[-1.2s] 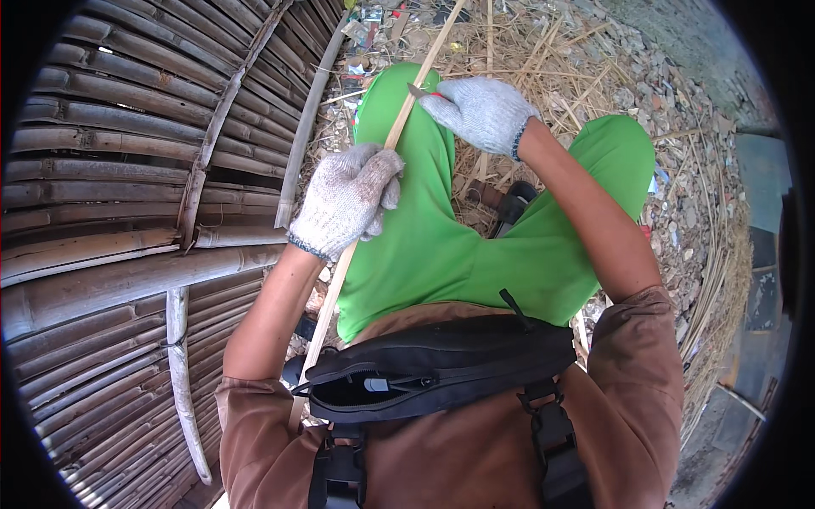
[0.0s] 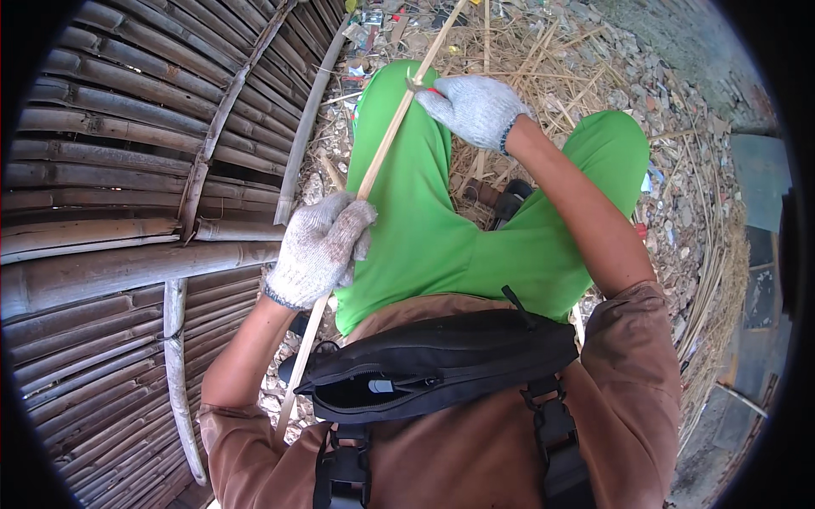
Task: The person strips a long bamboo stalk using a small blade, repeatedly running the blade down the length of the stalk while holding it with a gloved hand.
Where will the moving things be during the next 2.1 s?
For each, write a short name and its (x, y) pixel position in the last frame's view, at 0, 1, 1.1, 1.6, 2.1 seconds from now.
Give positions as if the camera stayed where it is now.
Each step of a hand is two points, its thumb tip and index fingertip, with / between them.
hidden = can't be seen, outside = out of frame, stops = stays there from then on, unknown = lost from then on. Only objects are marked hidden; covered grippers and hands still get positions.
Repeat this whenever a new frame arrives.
long thin bamboo strip: (367, 187) (390, 123) (387, 131) (359, 194) (372, 156)
left hand: (367, 209)/(371, 226) (384, 136)/(397, 153) (379, 147)/(392, 164) (349, 217)/(364, 233) (356, 170)/(378, 182)
right hand: (420, 97)/(450, 108) (419, 108)/(445, 115) (419, 106)/(445, 113) (419, 107)/(446, 114) (412, 112)/(437, 113)

